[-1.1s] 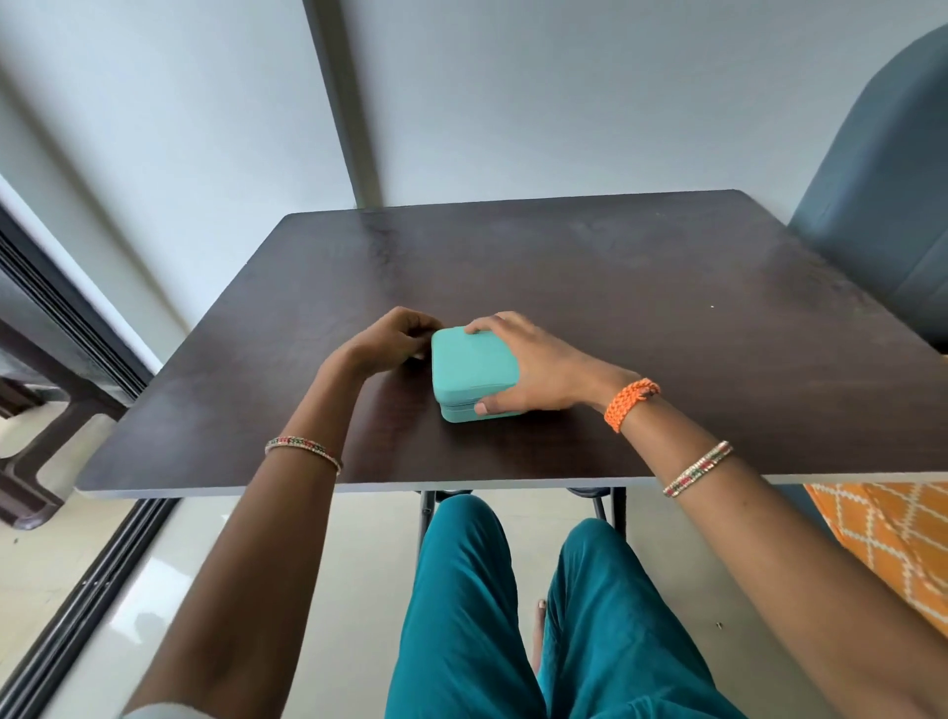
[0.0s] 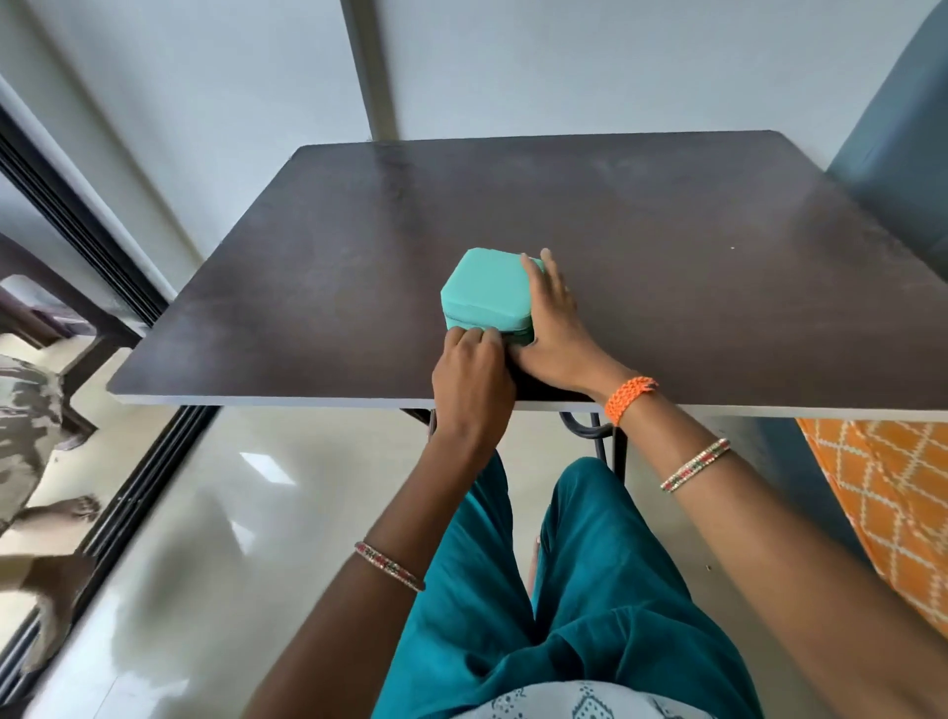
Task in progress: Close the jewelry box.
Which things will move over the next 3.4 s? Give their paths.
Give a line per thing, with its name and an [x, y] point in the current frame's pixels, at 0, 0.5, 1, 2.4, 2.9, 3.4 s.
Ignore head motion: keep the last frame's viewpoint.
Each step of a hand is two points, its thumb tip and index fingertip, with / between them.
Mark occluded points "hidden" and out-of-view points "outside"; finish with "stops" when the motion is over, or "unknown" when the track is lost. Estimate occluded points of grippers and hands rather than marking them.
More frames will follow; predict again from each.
mint green jewelry box: [492, 293] [507, 299] [509, 299] [508, 298] [504, 299] [415, 200]
left hand: [486, 363]/[494, 367] [468, 282]/[471, 273] [497, 281]/[493, 259] [497, 281]/[487, 264] [449, 299]/[471, 319] [378, 189]/[385, 203]
right hand: [505, 342]/[529, 257] [516, 336]/[561, 327] [518, 342]/[535, 352] [546, 253]/[522, 258] [556, 313]/[536, 305] [445, 210]/[430, 202]

